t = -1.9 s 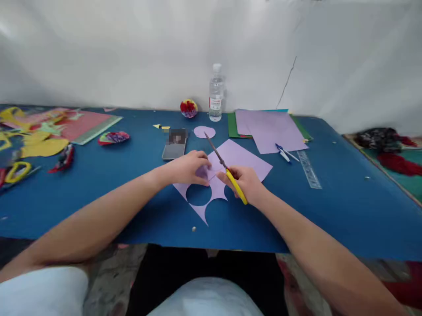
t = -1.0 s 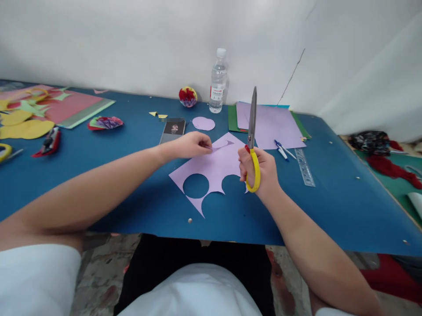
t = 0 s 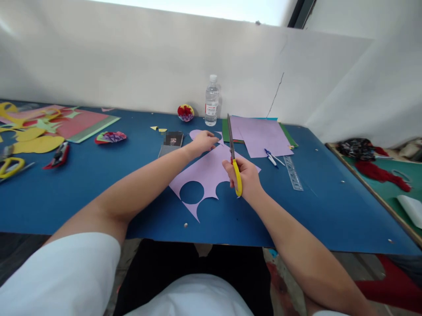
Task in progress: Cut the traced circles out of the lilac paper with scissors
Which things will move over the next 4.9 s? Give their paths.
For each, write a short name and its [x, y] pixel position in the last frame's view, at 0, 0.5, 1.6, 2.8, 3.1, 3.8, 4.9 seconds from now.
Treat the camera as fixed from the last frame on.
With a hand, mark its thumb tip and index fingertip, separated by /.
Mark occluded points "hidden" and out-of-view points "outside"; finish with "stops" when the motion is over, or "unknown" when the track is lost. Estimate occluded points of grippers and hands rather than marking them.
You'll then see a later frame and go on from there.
yellow-handled scissors: [233, 158] [230, 163] [227, 167] [248, 158] [252, 155] [249, 155] [266, 146]
lilac paper sheet with traced circles and cut-outs: [209, 173] [209, 173] [211, 171] [216, 170] [217, 171] [215, 168] [208, 157]
left hand: [219, 140]/[218, 142] [210, 205]/[215, 179] [198, 185]/[195, 156] [196, 182]/[195, 164] [196, 182]/[196, 166] [199, 173]/[195, 165] [195, 161]/[194, 164]
right hand: [217, 163]/[230, 173] [216, 165]/[228, 176] [213, 170]/[227, 179] [233, 159]/[246, 165] [239, 157]/[252, 159] [236, 159]/[248, 162] [250, 147]/[254, 154]

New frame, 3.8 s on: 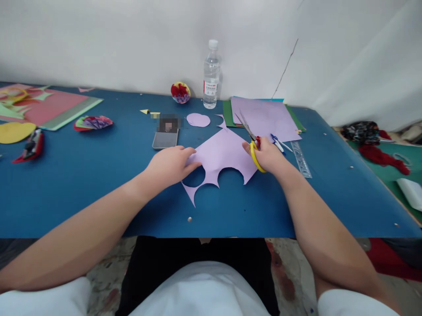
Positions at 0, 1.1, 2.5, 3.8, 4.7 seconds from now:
yellow-handled scissors: [255, 141] [276, 130] [252, 149] [245, 149] [225, 165]
lilac paper sheet with traced circles and cut-outs: [220, 156] [213, 144] [196, 140] [158, 120] [192, 126]
left hand: [200, 163]/[194, 154] [196, 148]/[195, 152] [192, 160]/[185, 171] unknown
right hand: [240, 146]/[253, 149] [257, 131]/[261, 139] [228, 160]/[231, 151] [224, 162]/[230, 155] [215, 177]/[225, 170]

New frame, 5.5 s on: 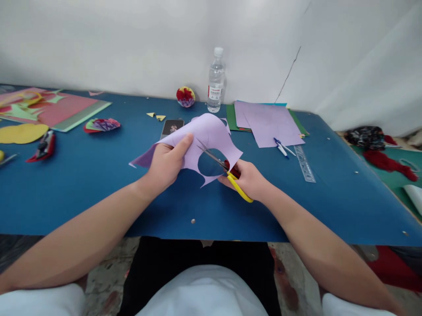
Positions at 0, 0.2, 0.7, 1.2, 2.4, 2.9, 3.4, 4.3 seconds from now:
lilac paper sheet with traced circles and cut-outs: [198, 136] [198, 136] [191, 130] [194, 130] [201, 143] [202, 136] [197, 135] [187, 130]
left hand: [194, 134]/[198, 137] [194, 134]/[198, 138] [197, 137]/[200, 136] [203, 141]/[200, 140] [215, 159]/[214, 156] [212, 157]/[207, 160] [219, 166]/[220, 164] [219, 171]/[222, 167]

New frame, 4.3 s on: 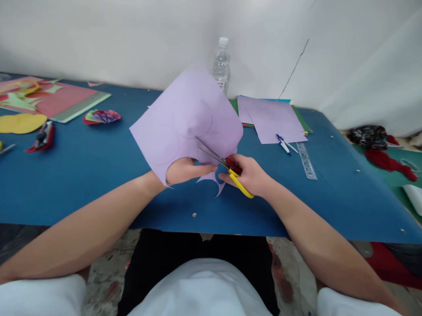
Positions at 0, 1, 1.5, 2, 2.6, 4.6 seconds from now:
lilac paper sheet with traced circles and cut-outs: [189, 123] [183, 125] [180, 126] [178, 126] [178, 138] [185, 129]

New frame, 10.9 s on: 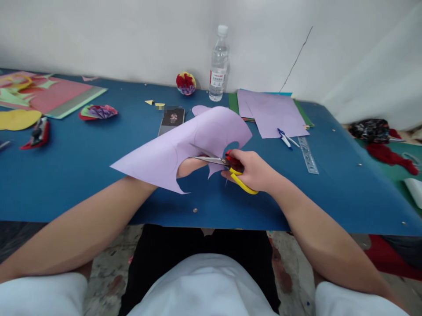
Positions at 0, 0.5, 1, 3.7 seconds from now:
yellow-handled scissors: [227, 163] [233, 156] [235, 154] [231, 154]
lilac paper sheet with traced circles and cut-outs: hidden [178, 113] hidden [188, 125]
right hand: [221, 175]/[233, 167] [221, 169]/[233, 166] [221, 162]/[232, 165] [223, 152]/[225, 168]

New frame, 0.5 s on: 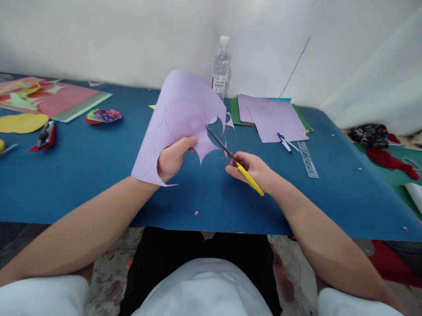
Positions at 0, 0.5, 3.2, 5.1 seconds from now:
lilac paper sheet with traced circles and cut-outs: [181, 118] hidden [191, 130] [202, 134]
right hand: [222, 172]/[234, 170] [222, 166]/[233, 168] [225, 156]/[227, 171] [226, 157]/[232, 172]

